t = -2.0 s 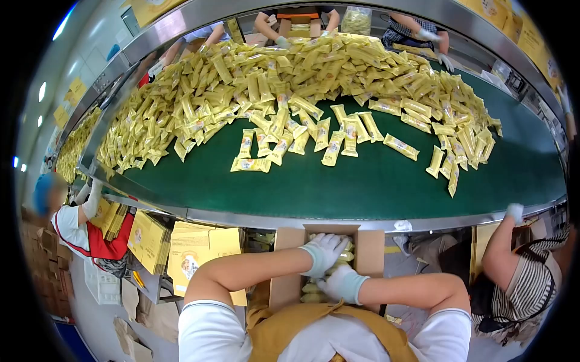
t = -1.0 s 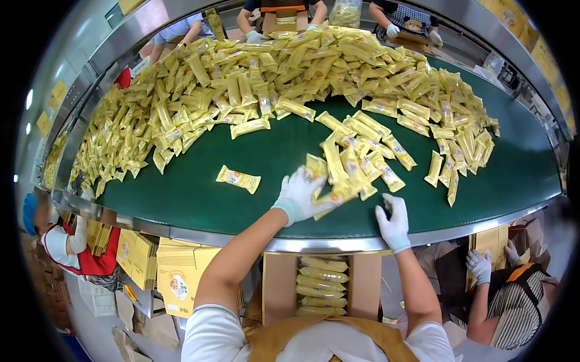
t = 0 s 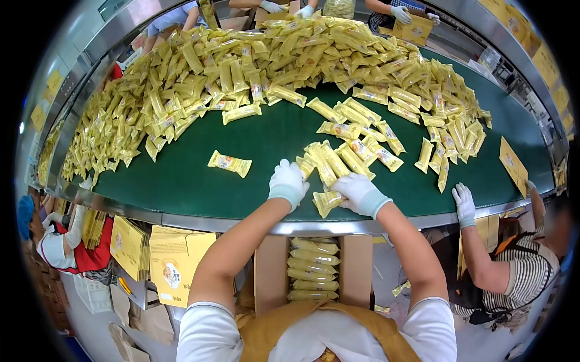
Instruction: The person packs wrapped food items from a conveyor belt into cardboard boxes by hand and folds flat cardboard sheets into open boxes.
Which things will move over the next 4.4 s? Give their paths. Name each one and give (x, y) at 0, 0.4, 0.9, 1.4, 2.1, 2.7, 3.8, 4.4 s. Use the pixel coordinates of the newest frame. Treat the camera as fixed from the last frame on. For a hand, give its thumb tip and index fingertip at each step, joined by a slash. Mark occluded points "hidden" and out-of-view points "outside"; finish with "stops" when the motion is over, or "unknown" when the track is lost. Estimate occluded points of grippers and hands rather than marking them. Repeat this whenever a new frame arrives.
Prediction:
yellow cardboard box: (314, 271) (314, 271) (314, 271) (314, 271) (314, 270) (335, 240) hidden hidden
bunch of yellow snack packets: (303, 168) (291, 183) (265, 183) (327, 268) (314, 263) hidden hidden hidden
bunch of yellow snack packets: (330, 200) (349, 201) (370, 203) (300, 302) (323, 304) hidden hidden hidden
left hand: (306, 185)/(295, 173) (288, 199)/(281, 171) (265, 204)/(253, 170) (317, 287)/(330, 252) (321, 312)/(334, 275) (309, 294)/(293, 255) outside outside
right hand: (342, 205)/(335, 193) (355, 216)/(361, 196) (370, 231)/(386, 186) (303, 300)/(294, 294) (327, 242)/(342, 237) (387, 227)/(394, 233) outside unknown

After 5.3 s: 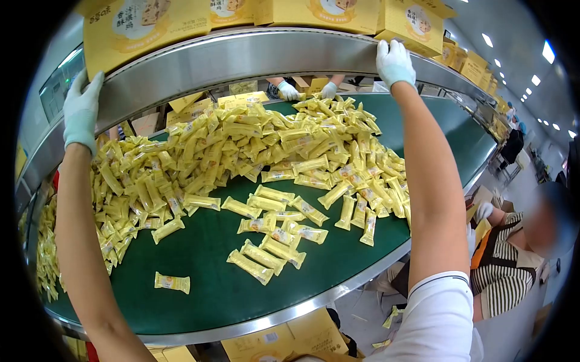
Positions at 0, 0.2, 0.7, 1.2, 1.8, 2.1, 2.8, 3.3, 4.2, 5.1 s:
yellow foldable cardboard box: (283, 338) (283, 338) (283, 338) (283, 342) (361, 296) (402, 298) (362, 197) (368, 209) (315, 211) (318, 322)
yellow printed carton: (412, 25) (427, 32) (427, 32) (427, 32) hidden hidden hidden hidden hidden hidden
heap of yellow snack packets: hidden hidden (349, 216) (349, 216) (349, 216) (349, 216) (343, 184) (341, 196) (258, 241) (226, 255)
left hand: (99, 70)/(88, 68) (111, 70)/(95, 73) outside (248, 352)/(219, 342) (280, 350)/(267, 330) (299, 334)/(304, 314) (310, 314)/(309, 288) (328, 298)/(330, 278) (317, 287)/(311, 266) outside
right hand: (381, 44)/(389, 41) (367, 71)/(384, 62) (330, 319)/(337, 321) (316, 327)/(327, 313) (418, 315)/(406, 311) (441, 316)/(437, 310) (369, 192)/(370, 188) (372, 222)/(373, 209) (324, 261)/(324, 249) (366, 325)/(363, 304)

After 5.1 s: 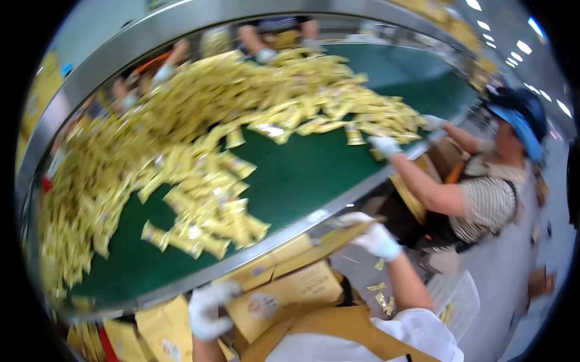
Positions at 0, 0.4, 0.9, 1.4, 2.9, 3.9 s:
yellow foldable cardboard box: (304, 253) (329, 262) (328, 290) (279, 285) (303, 283) (273, 297)
left hand: (238, 329)/(228, 297) (277, 339)/(291, 319) (285, 345)/(282, 321) (280, 294)/(270, 295) (303, 312)/(285, 260) (246, 298)/(245, 298)
right hand: (346, 239)/(340, 218) (346, 232)/(354, 208) (344, 243)/(345, 226) (306, 293)/(305, 269) (318, 230)/(298, 221) (284, 303)/(285, 260)

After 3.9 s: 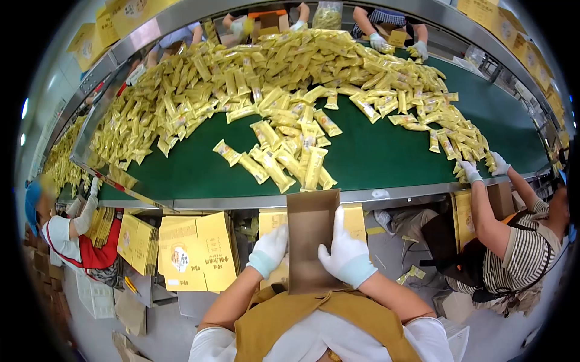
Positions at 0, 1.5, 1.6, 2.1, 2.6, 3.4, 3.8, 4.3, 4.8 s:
bunch of yellow snack packets: hidden (283, 166) (283, 165) (297, 165) (268, 159) (251, 163) (251, 161) (249, 163) (251, 174)
bunch of yellow snack packets: hidden (353, 174) (354, 176) (355, 146) (360, 168) (358, 168) (362, 172) (323, 154) (338, 169)
left hand: (289, 232)/(286, 234) (286, 173)/(281, 149) (285, 173)/(272, 149) (302, 175)/(291, 153) (272, 172)/(267, 159) (242, 174)/(241, 159) (250, 178)/(239, 157) (243, 171)/(240, 158) (251, 195)/(240, 158)
right hand: (323, 249)/(344, 209) (347, 180)/(355, 151) (347, 188)/(357, 158) (361, 156)/(364, 144) (367, 168)/(364, 159) (371, 171)/(368, 161) (370, 184)/(372, 171) (335, 163)/(336, 152) (345, 188)/(352, 163)

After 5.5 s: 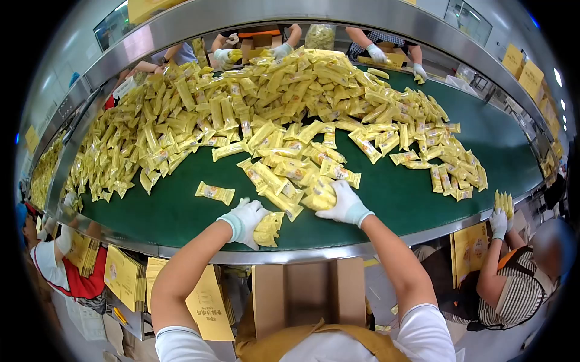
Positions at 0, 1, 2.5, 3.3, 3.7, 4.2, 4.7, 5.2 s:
bunch of yellow snack packets: (267, 228) (240, 218) (305, 276) (308, 280) stops
bunch of yellow snack packets: (320, 194) (359, 216) (300, 320) (309, 311) stops
bunch of yellow snack packets: hidden hidden hidden hidden (267, 198) (259, 177) (304, 208) (273, 238)
bunch of yellow snack packets: hidden hidden hidden (348, 179) (371, 213) (353, 177) (339, 167) (331, 185)
left hand: (255, 250)/(265, 215) (255, 234)/(233, 206) (312, 288)/(324, 265) (301, 191)/(294, 167) (289, 229)/(294, 210) (266, 193)/(252, 170) (298, 218)/(304, 200) (262, 235)/(271, 230)
right hand: (317, 215)/(328, 185) (361, 210)/(348, 208) (308, 319)/(302, 307) (310, 197)/(311, 170) (346, 237)/(346, 205) (357, 190)/(361, 179) (342, 183)/(350, 175) (346, 191)/(345, 186)

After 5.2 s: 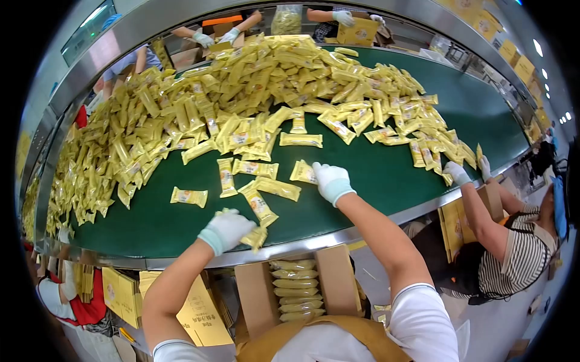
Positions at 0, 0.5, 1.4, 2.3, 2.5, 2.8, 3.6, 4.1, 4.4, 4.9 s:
single yellow snack packet: (188, 196) (188, 196) (188, 196) (188, 196) (188, 196) (188, 196) (188, 196) (188, 196) (188, 196) (184, 185)
bunch of yellow snack packets: (251, 235) (236, 224) (256, 218) (258, 228) (258, 219) (252, 216) (263, 268) (303, 276) (302, 270) (293, 275)
bunch of yellow snack packets: (304, 173) (332, 184) (313, 195) (299, 218) (301, 211) (317, 196) (294, 308) (294, 316) (294, 314) (299, 303)
left hand: (240, 234)/(248, 227) (236, 248)/(226, 204) (239, 236)/(261, 212) (256, 250)/(256, 217) (263, 241)/(248, 207) (260, 236)/(234, 198) (254, 276)/(270, 257) (300, 287)/(300, 260) (293, 304)/(300, 266) (217, 175)/(191, 171)
right hand: (321, 177)/(319, 171) (335, 206)/(348, 170) (317, 217)/(318, 189) (308, 240)/(306, 211) (309, 230)/(302, 197) (310, 215)/(324, 179) (292, 313)/(279, 298) (303, 332)/(290, 306) (303, 325)/(292, 308) (315, 157)/(318, 134)

